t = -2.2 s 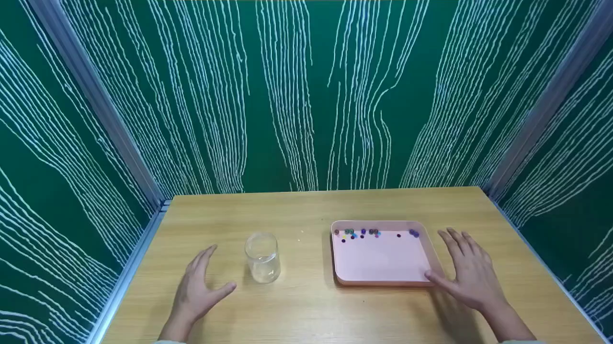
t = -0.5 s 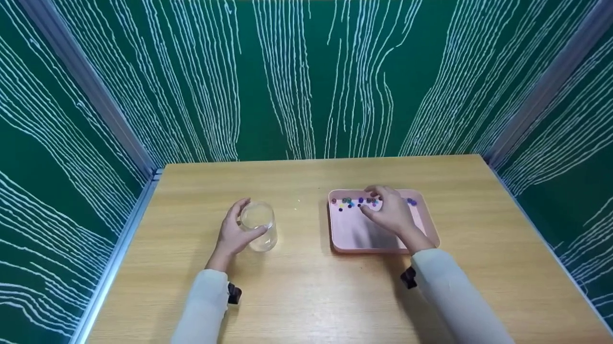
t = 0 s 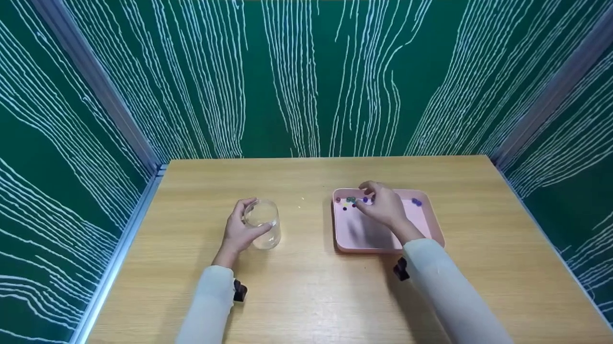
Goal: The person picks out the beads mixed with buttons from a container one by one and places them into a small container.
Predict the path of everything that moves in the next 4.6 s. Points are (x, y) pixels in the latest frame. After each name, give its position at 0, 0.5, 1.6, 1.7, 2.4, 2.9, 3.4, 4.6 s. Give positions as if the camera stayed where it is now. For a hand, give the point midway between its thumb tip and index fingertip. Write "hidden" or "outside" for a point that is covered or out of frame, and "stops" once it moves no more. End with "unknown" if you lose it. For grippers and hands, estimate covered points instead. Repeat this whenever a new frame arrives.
right hand: (369, 193) (359, 194) (348, 200) stops

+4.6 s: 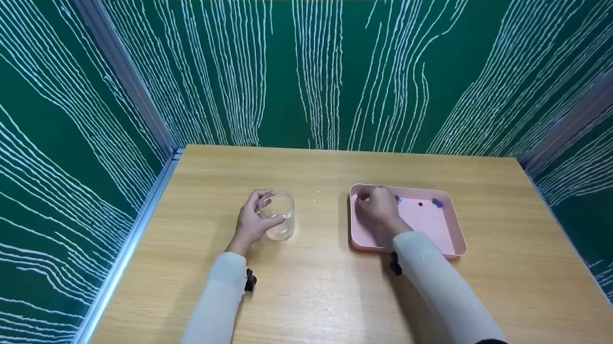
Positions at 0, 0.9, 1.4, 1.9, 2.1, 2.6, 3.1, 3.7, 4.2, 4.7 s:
reddish-brown bead: (358, 196) (358, 195) (354, 195) (349, 193) (347, 193) (341, 192) (334, 193) (325, 194) (318, 194) (306, 193)
right hand: (368, 197) (369, 193) (366, 193) (361, 192) (359, 192) (353, 191) (346, 192) (338, 193) (330, 192) (318, 191)

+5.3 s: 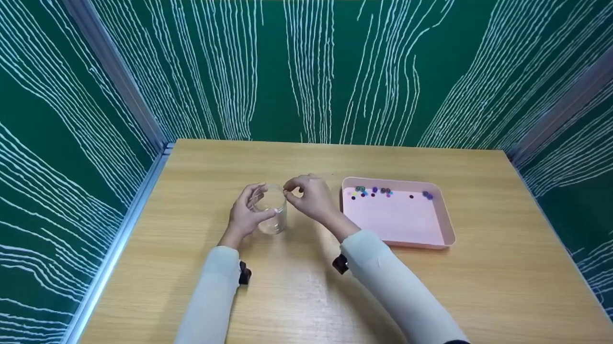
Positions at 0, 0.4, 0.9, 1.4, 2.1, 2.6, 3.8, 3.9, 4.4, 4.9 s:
right hand: (297, 189) (295, 194) (295, 195) (294, 196) (294, 195) (292, 190) (304, 186) (305, 185) (314, 182) (323, 180)

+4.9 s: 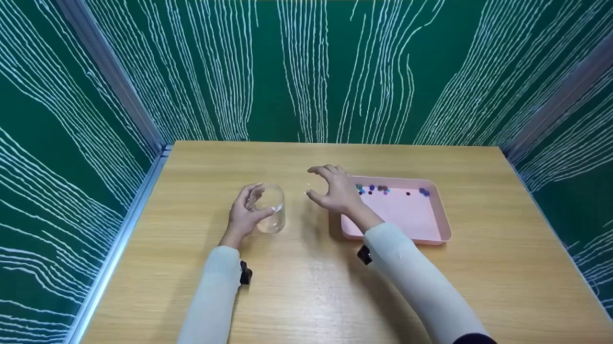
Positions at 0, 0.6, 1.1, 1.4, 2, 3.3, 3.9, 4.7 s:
right hand: (320, 179) (328, 174) (337, 173) (344, 173) (355, 174) (361, 182) (362, 184) (359, 187)

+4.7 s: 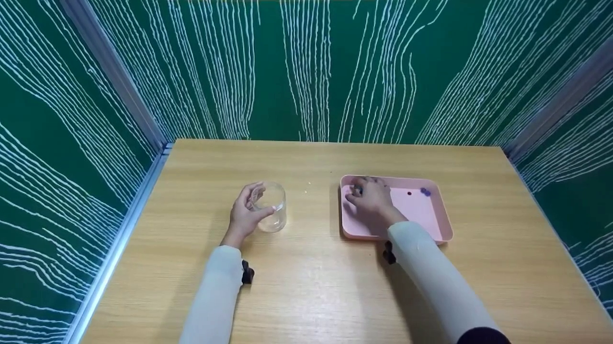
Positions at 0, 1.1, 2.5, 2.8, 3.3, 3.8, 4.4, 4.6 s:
right hand: (360, 187) (362, 186) (367, 185) (370, 184) stops

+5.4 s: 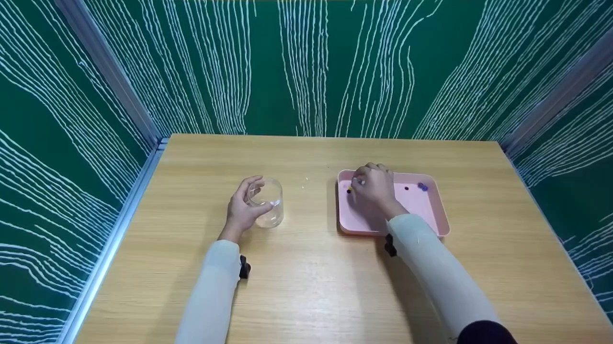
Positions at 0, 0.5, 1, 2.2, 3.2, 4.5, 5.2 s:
gray-green bead: (352, 180) (340, 177) (327, 177) (303, 180) (278, 186) stops
right hand: (366, 177) (353, 175) (340, 176) (316, 178) (292, 185) stops

